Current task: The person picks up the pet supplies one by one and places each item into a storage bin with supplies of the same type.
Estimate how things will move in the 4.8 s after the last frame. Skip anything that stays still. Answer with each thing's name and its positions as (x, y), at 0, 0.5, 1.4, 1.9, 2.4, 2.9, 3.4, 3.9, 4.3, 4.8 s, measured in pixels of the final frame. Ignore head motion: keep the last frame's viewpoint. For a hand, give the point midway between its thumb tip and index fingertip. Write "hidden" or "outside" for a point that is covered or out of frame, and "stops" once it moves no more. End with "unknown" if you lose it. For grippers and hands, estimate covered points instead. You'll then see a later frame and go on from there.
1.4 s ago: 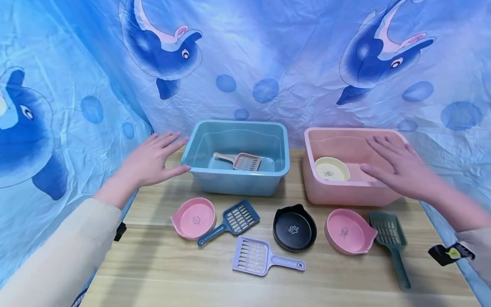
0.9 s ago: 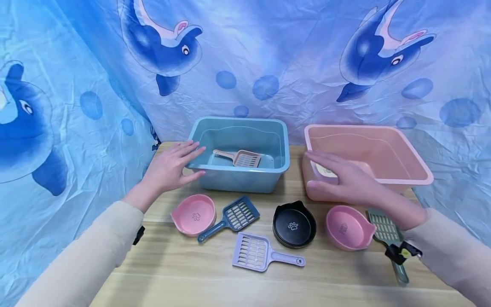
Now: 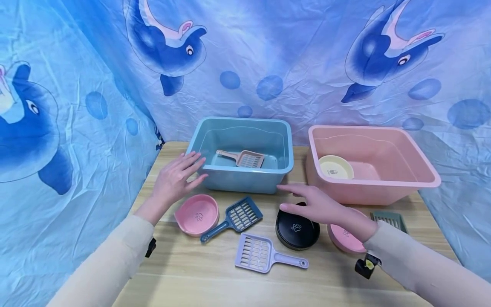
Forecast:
dark blue litter scoop: (237, 218) (237, 218) (237, 219) (235, 220) (234, 218) (242, 219) (270, 163) (260, 129) (246, 140) (257, 160)
right hand: (275, 198) (261, 198) (248, 204) (247, 210) (246, 207) (259, 205) (300, 151) (281, 118) (262, 130) (252, 138)

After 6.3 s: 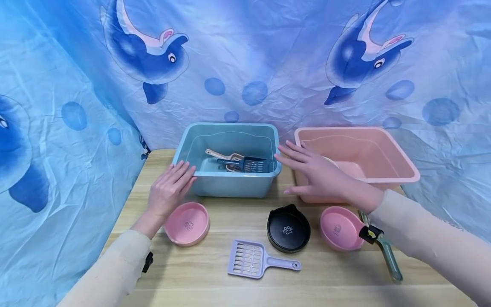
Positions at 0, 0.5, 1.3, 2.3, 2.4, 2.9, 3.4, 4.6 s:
lavender litter scoop: (257, 260) (257, 260) (257, 260) (257, 260) (257, 260) (257, 258) (254, 260) (256, 216)
right hand: (276, 175) (287, 210) (277, 247) (261, 259) (260, 260) (262, 264) (256, 258) (262, 217)

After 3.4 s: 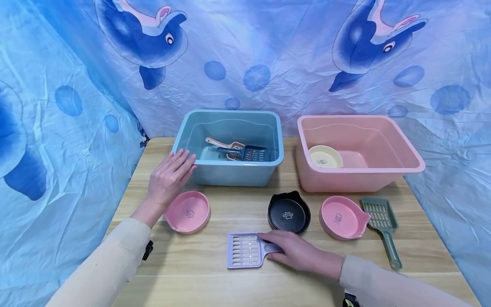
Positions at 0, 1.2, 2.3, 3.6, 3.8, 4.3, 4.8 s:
lavender litter scoop: (255, 250) (257, 207) (249, 124) (220, 150) stops
right hand: (257, 248) (264, 208) (255, 122) (249, 125) (255, 124) (288, 127) (345, 138)

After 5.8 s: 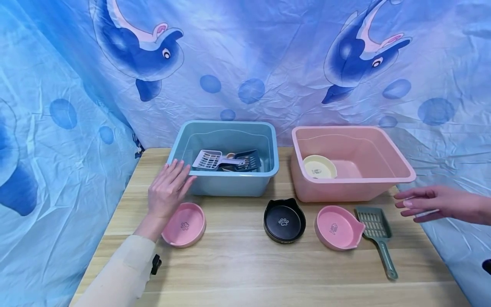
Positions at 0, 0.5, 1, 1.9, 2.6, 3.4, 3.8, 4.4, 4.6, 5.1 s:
green litter scoop: (377, 235) (377, 235) (377, 235) (374, 229) hidden hidden (346, 220) (306, 184) (290, 159) (247, 143)
right hand: (400, 203) (402, 220) (394, 238) (385, 239) unknown

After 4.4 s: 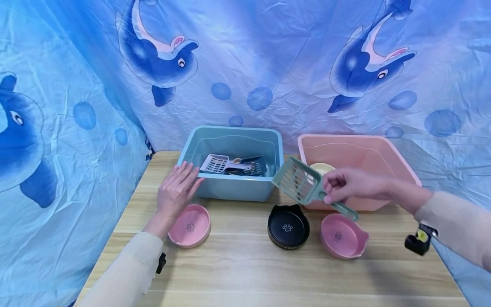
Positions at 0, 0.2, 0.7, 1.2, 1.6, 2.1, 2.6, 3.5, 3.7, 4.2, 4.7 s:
green litter scoop: (309, 187) (294, 162) (254, 147) (255, 165) stops
left hand: (196, 174) (196, 175) (195, 175) (196, 174) (195, 174) (196, 173) (196, 173) (192, 171) (183, 170) (163, 192) (164, 209)
right hand: (324, 200) (306, 174) (261, 153) (258, 146) (275, 138) (330, 143) (374, 162) (389, 191) (387, 192) (388, 188) (388, 187)

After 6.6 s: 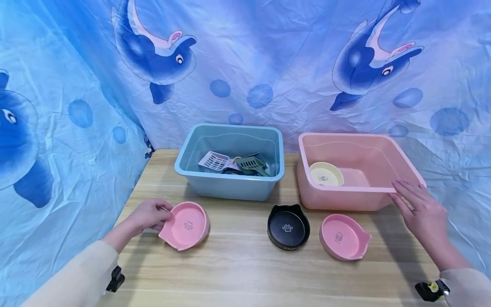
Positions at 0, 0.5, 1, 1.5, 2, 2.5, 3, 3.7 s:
pink paw-print pet bowl: (186, 226) (173, 208) (205, 170) (285, 151) (335, 150) (340, 162) (336, 171) (333, 174)
left hand: (166, 217) (157, 188) (196, 146) (280, 128) (332, 129) (337, 143) (333, 155) (328, 157)

